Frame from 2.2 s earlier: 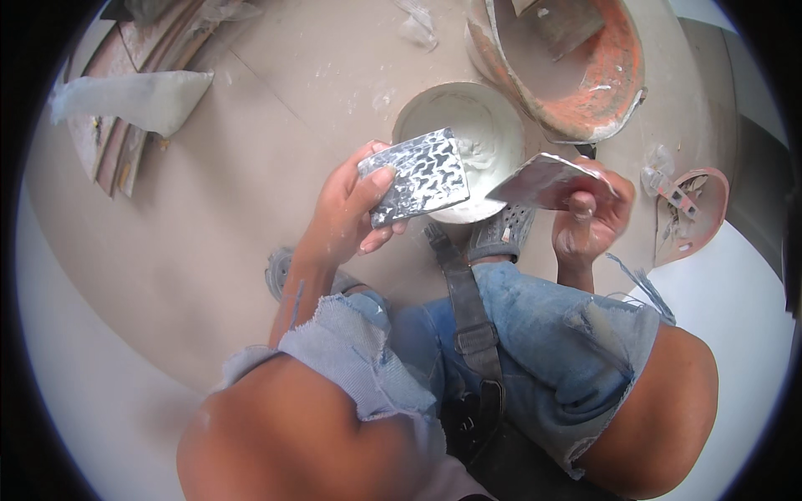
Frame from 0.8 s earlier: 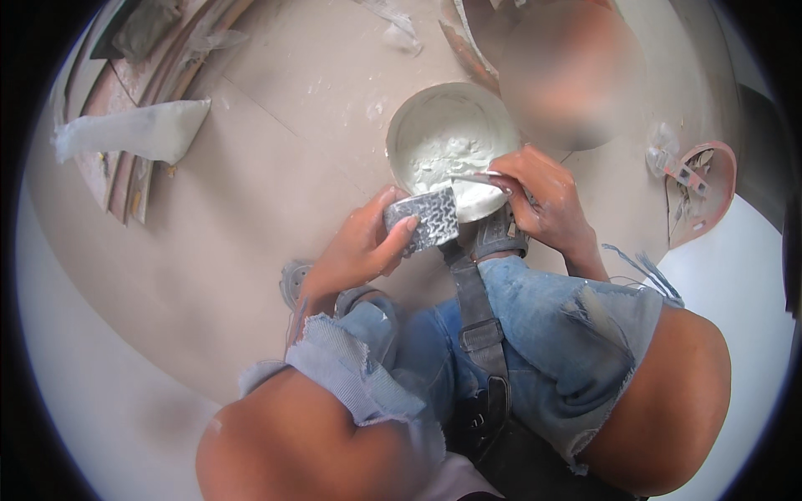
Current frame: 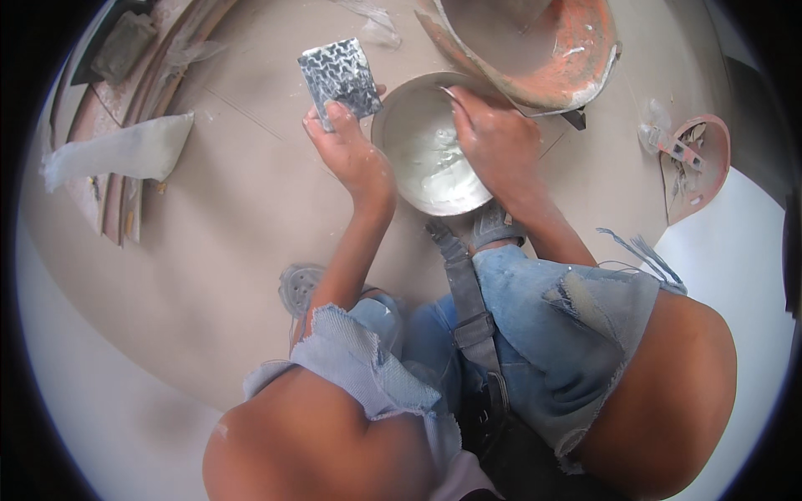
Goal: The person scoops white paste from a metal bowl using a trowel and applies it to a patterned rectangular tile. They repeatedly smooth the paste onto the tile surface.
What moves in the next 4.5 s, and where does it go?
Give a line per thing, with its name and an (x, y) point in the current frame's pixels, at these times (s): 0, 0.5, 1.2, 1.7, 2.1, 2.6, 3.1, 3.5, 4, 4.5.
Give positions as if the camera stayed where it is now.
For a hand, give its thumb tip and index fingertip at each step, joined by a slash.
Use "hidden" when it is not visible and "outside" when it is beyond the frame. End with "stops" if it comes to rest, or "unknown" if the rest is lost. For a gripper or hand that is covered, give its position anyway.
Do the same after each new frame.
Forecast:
black-and-white patterned rectangular tile: (338, 81) (365, 74) (378, 69) (375, 73) (376, 73) (377, 74) (371, 77) (372, 77) (374, 76) (369, 81)
flat red scraper: (451, 95) (440, 114) (451, 151) (458, 137) (454, 126) (447, 114) hidden hidden hidden hidden
left hand: (335, 104)/(339, 91) (353, 88)/(362, 81) (359, 86)/(368, 82) (363, 89)/(371, 83) (365, 89)/(373, 84) (365, 89)/(373, 84) (360, 90)/(368, 86) stops
right hand: (464, 119)/(461, 104) (449, 143)/(433, 124) (451, 175)/(427, 164) (456, 170)/(434, 158) (453, 148)/(437, 126) (455, 137)/(450, 115) (448, 142)/(441, 126) (455, 143)/(446, 128) (443, 142)/(431, 127) (442, 171)/(423, 157)

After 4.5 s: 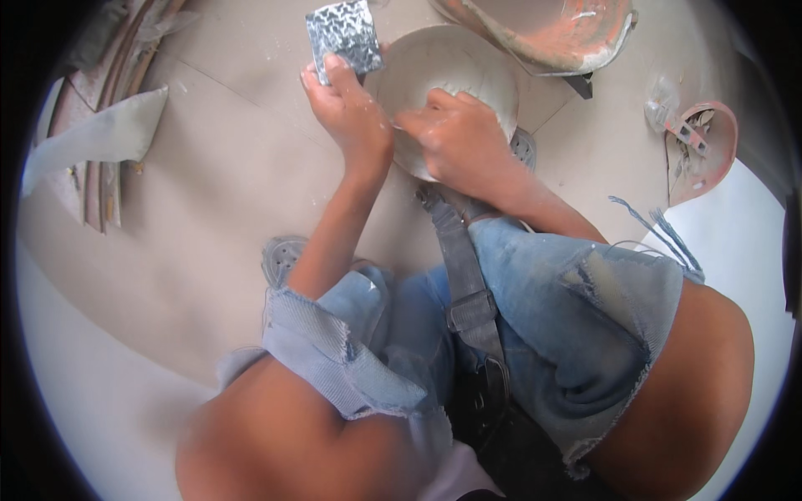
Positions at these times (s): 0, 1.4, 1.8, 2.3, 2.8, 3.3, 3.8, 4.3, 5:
flat red scraper: hidden (445, 121) (436, 92) (435, 99) (454, 89) (433, 111) hidden hidden hidden
right hand: (427, 135)/(407, 120) (447, 144)/(428, 131) (434, 123)/(419, 106) (437, 108)/(432, 90) (453, 90)/(446, 75) (459, 136)/(439, 130) (468, 142)/(458, 140) (447, 129)/(433, 124) (442, 124)/(434, 121)

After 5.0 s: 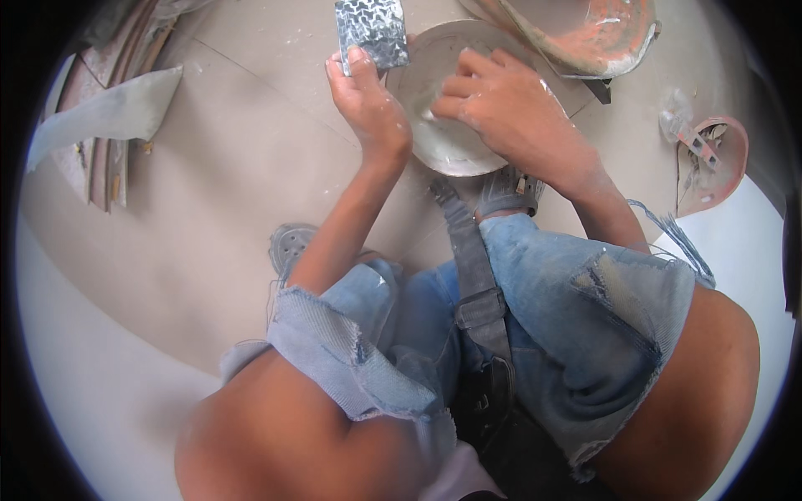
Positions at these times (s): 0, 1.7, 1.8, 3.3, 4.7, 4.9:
black-and-white patterned rectangular tile: (372, 30) (402, 15) (407, 14) (367, 39) (425, 143) (428, 141)
flat red scraper: hidden (441, 172) (447, 173) (500, 93) (515, 134) (511, 134)
left hand: (346, 51)/(360, 45) (372, 17)/(411, 15) (372, 16)/(410, 15) (343, 58)/(365, 42) (407, 138)/(422, 139) (412, 142)/(420, 144)
right hand: (456, 120)/(448, 117) (484, 163)/(455, 174) (490, 165)/(461, 178) (511, 113)/(509, 94) (522, 156)/(552, 141) (517, 165)/(541, 147)

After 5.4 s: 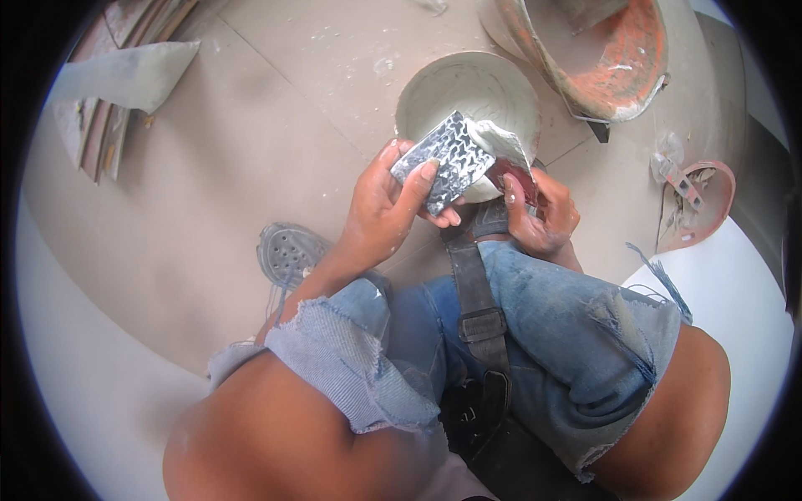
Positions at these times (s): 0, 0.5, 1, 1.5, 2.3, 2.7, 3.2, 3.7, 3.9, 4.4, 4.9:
black-and-white patterned rectangular tile: (444, 160) (455, 140) (429, 146) (430, 162) (450, 147) (455, 157) (429, 147) (440, 157) (426, 148) (419, 146) (447, 166)
flat red scraper: (506, 160) (498, 173) (550, 158) (517, 193) (528, 193) (526, 195) (528, 158) (508, 158) (536, 153) (542, 176) (507, 191)
left hand: (431, 163)/(436, 160) (432, 138)/(444, 140) (412, 134)/(423, 142) (409, 151)/(421, 155) (428, 159)/(434, 143) (433, 168)/(438, 150) (405, 152)/(411, 144) (414, 162)/(428, 153) (402, 151)/(412, 145) (395, 144)/(410, 144) (430, 155)/(449, 158)
right hand: (502, 181)/(522, 169) (496, 182)/(505, 165) (575, 167)/(584, 144) (542, 183)/(530, 164) (542, 173)/(506, 167) (524, 166)/(495, 163) (548, 155)/(528, 142) (534, 155)/(517, 148) (568, 164)/(566, 145) (557, 199)/(579, 187) (510, 213)/(539, 206)

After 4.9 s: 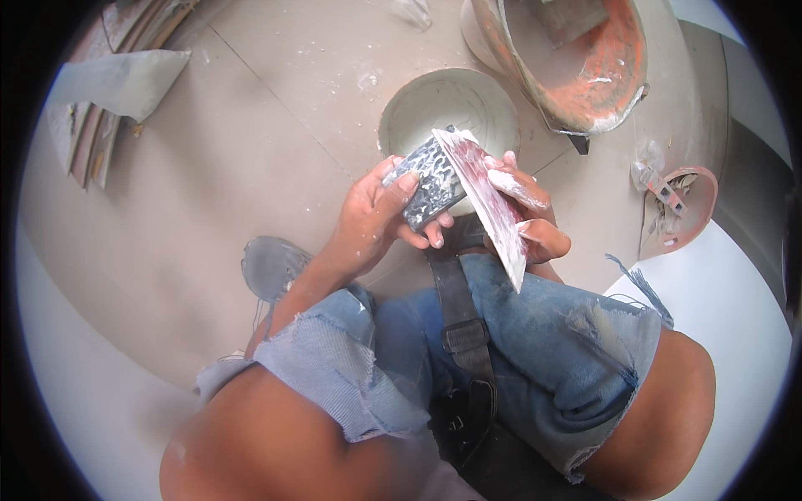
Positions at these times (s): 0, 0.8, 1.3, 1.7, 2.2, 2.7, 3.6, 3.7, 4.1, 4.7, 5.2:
black-and-white patterned rectangular tile: (429, 180) (408, 166) (434, 180) (443, 180) (419, 152) (408, 160) (398, 171) (390, 171) (395, 172) (418, 210) (403, 188)
flat red scraper: (486, 204) (547, 189) (531, 184) (510, 204) (509, 213) (517, 205) (495, 163) (497, 180) (473, 204) (460, 172) (484, 143)
left hand: (411, 169)/(431, 172) (389, 159)/(400, 161) (415, 176)/(427, 176) (421, 164)/(441, 172) (389, 143)/(417, 148) (394, 164)/(398, 157) (378, 174)/(379, 165) (368, 174)/(373, 168) (375, 177)/(377, 169) (398, 206)/(402, 194) (391, 197)/(387, 184)
right hand: (490, 225)/(518, 218) (534, 215)/(564, 211) (505, 203)/(537, 197) (491, 206)/(516, 199) (519, 210)/(543, 200) (518, 211)/(536, 201) (513, 182)/(520, 166) (513, 194)/(519, 181) (491, 222)/(496, 211) (489, 196)/(492, 177) (493, 166)/(493, 140)

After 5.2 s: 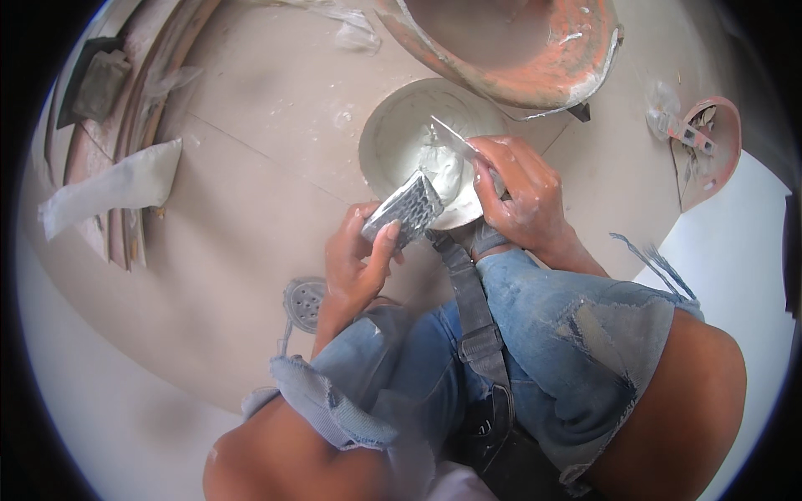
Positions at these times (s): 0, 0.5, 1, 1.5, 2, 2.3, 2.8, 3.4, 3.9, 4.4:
black-and-white patterned rectangular tile: (403, 212) (393, 207) (404, 200) (428, 240) (415, 211) (443, 249) (396, 205) (415, 214) (387, 207) (383, 213)
flat red scraper: (466, 148) (496, 162) (502, 190) (488, 208) (483, 211) (472, 207) (490, 175) (511, 155) (545, 203) (448, 192)
left hand: (393, 224)/(389, 211) (377, 219)/(381, 196) (383, 211)/(390, 193) (412, 235)/(421, 225) (394, 222)/(398, 197) (419, 247)/(446, 233) (368, 208)/(380, 195) (385, 213)/(406, 205) (371, 211)/(379, 199) (376, 219)/(376, 205)
right hand: (484, 167)/(472, 143) (513, 178)/(517, 156) (519, 186)/(509, 145) (498, 191)/(470, 164) (497, 192)/(464, 165) (484, 189)/(451, 175) (496, 172)/(470, 166) (525, 171)/(537, 114) (537, 210)/(552, 191) (475, 190)/(467, 176)

